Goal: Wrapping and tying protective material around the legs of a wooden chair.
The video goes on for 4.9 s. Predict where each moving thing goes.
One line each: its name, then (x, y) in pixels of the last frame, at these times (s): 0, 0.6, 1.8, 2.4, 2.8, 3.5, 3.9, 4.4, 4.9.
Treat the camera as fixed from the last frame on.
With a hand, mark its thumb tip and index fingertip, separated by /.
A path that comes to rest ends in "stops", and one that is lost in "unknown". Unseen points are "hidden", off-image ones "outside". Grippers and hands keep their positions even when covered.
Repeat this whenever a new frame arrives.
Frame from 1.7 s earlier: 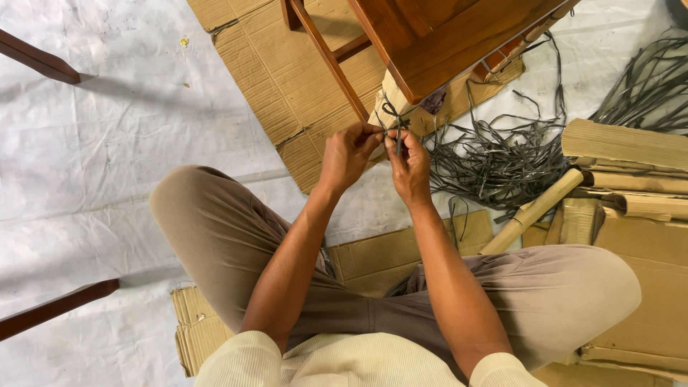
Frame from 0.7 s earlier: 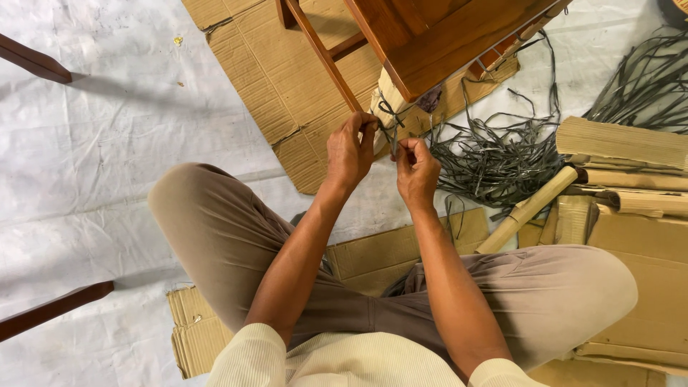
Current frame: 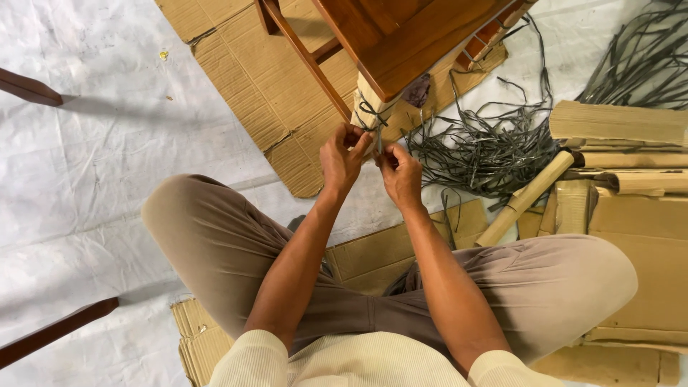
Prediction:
dark plastic tying strip: hidden (407, 164) (376, 171) (403, 171) (391, 129) (382, 117) (372, 145) (374, 158) (373, 157)
left hand: (370, 133)/(361, 136) (383, 182)/(375, 182) (370, 160)/(370, 168) (331, 134)/(335, 135) (345, 104)/(350, 82) (339, 119)/(337, 121) (360, 141)/(361, 146) (370, 148)/(369, 150) (373, 151)/(372, 155)
right hand: (377, 152)/(379, 152) (406, 164)/(412, 160) (380, 175)/(381, 176) (431, 148)/(430, 148) (394, 103)/(397, 107) (393, 120)/(392, 126) (391, 149)/(389, 153) (376, 158)/(375, 159) (375, 163)/(370, 159)

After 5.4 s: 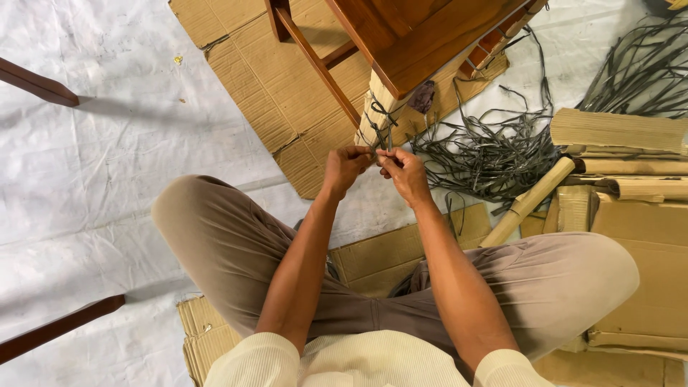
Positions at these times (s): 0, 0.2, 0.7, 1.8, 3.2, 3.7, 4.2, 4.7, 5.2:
left hand: (370, 153)/(372, 153) (367, 160)/(367, 155) (366, 148)/(366, 156) (366, 153)/(369, 143) (356, 142)/(357, 139) (362, 152)/(365, 150) (361, 138)/(358, 142) (362, 142)/(361, 142) (365, 143)/(363, 142)
right hand: (380, 158)/(377, 154) (378, 158)/(374, 148) (375, 155)/(374, 151) (378, 152)/(377, 147) (390, 155)/(389, 152) (376, 153)/(369, 142) (371, 150)/(370, 142) stops

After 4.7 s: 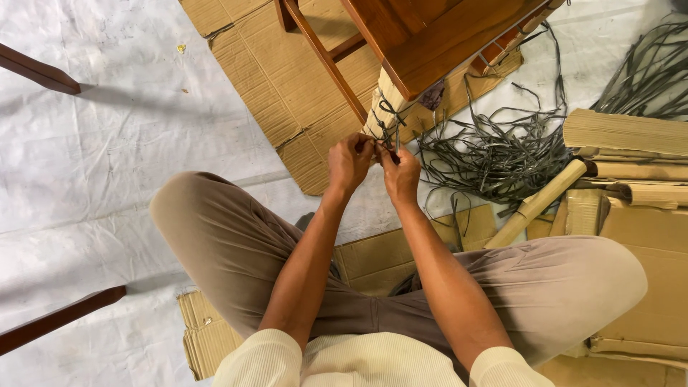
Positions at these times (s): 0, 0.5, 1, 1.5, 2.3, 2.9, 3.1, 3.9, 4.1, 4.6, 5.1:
dark plastic tying strip: (377, 142) (379, 141) (380, 142) (381, 140) (381, 142) (380, 141) (384, 141) (379, 129) stops
dark plastic tying strip: hidden hidden hidden hidden hidden hidden hidden hidden hidden (410, 157) (381, 169)
left hand: (372, 140)/(370, 140) (374, 142)/(373, 140) (375, 144)/(371, 141) (374, 140)/(375, 135) (369, 137)/(371, 141) (372, 132)/(374, 135) (379, 135)/(380, 136) (381, 134)/(376, 137) (391, 143)/(382, 147) (389, 165)/(383, 164) (378, 158)/(379, 162)
right hand: (379, 147)/(378, 144) (382, 144)/(380, 145) (381, 149)/(376, 143) (380, 150)/(376, 145) (383, 150)/(382, 148) (376, 151)/(378, 157) (377, 151)/(379, 157) (385, 165)/(388, 162) (394, 172)/(401, 167) (397, 172)/(406, 161) (379, 173)/(379, 170)

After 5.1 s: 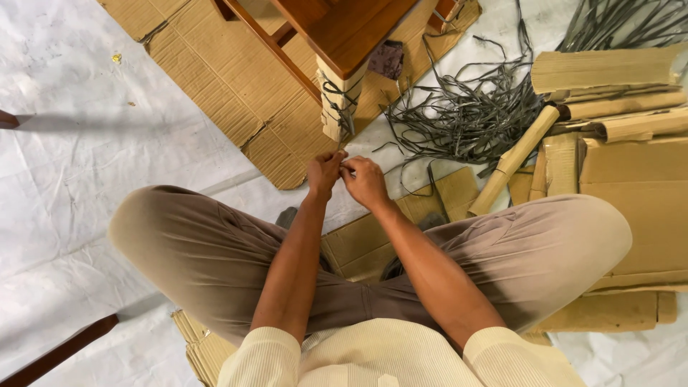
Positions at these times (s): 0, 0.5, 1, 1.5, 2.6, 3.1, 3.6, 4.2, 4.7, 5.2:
dark plastic tying strip: (345, 162) (345, 156) (359, 139) (339, 133) (309, 118) (334, 133) (336, 136) stops
left hand: (341, 151)/(345, 154) (341, 147)/(346, 147) (320, 135)/(309, 115) (305, 122)/(303, 111) (292, 122)/(290, 118) (309, 128)/(312, 132) (316, 128)/(317, 134) (319, 122)/(320, 125) (322, 127)/(323, 131) (325, 126)/(326, 130)
right hand: (342, 169)/(342, 165) (341, 162)/(342, 162) (368, 136)/(362, 134) (353, 106)/(351, 110) (357, 113)/(353, 101) (357, 124)/(356, 125) (351, 135)/(350, 131) (349, 136)/(351, 128) (339, 147)/(338, 134) (334, 148)/(330, 138)

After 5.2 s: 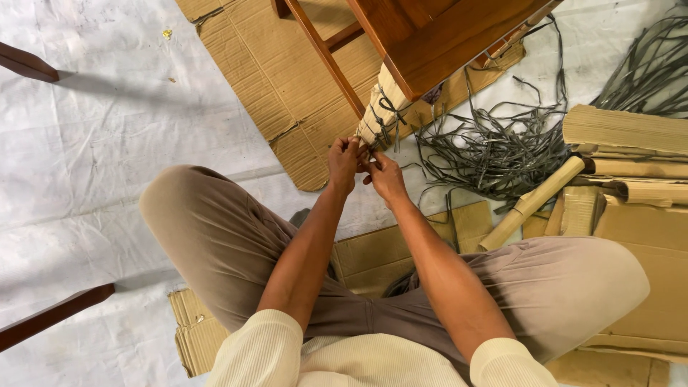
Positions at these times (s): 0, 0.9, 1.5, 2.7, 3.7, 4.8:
left hand: (355, 138)/(356, 142) (364, 151)/(362, 154) (371, 156)/(370, 161) (367, 167)/(366, 165) (361, 146)/(363, 153) (362, 157)/(357, 157)
right hand: (364, 161)/(360, 150) (366, 165)/(365, 169) (365, 169)/(367, 172) (375, 158)/(372, 150) (370, 152)/(375, 152) (374, 159)/(377, 154)

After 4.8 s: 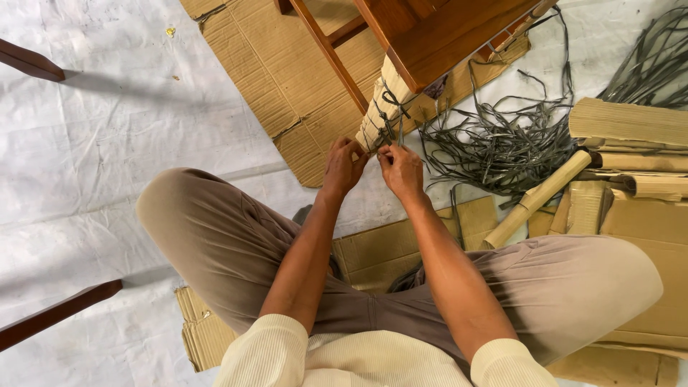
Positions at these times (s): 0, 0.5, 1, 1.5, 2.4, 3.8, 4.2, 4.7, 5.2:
left hand: (367, 154)/(361, 154) (362, 150)/(355, 152) (356, 144)/(352, 149) (355, 145)/(360, 141) (371, 151)/(366, 154) (367, 144)/(367, 146) stops
right hand: (379, 156)/(381, 151) (390, 148)/(395, 147) (391, 149)/(397, 148) (383, 156)/(383, 153) (372, 151)/(373, 147) (375, 147)/(378, 146) (374, 150)/(373, 145) stops

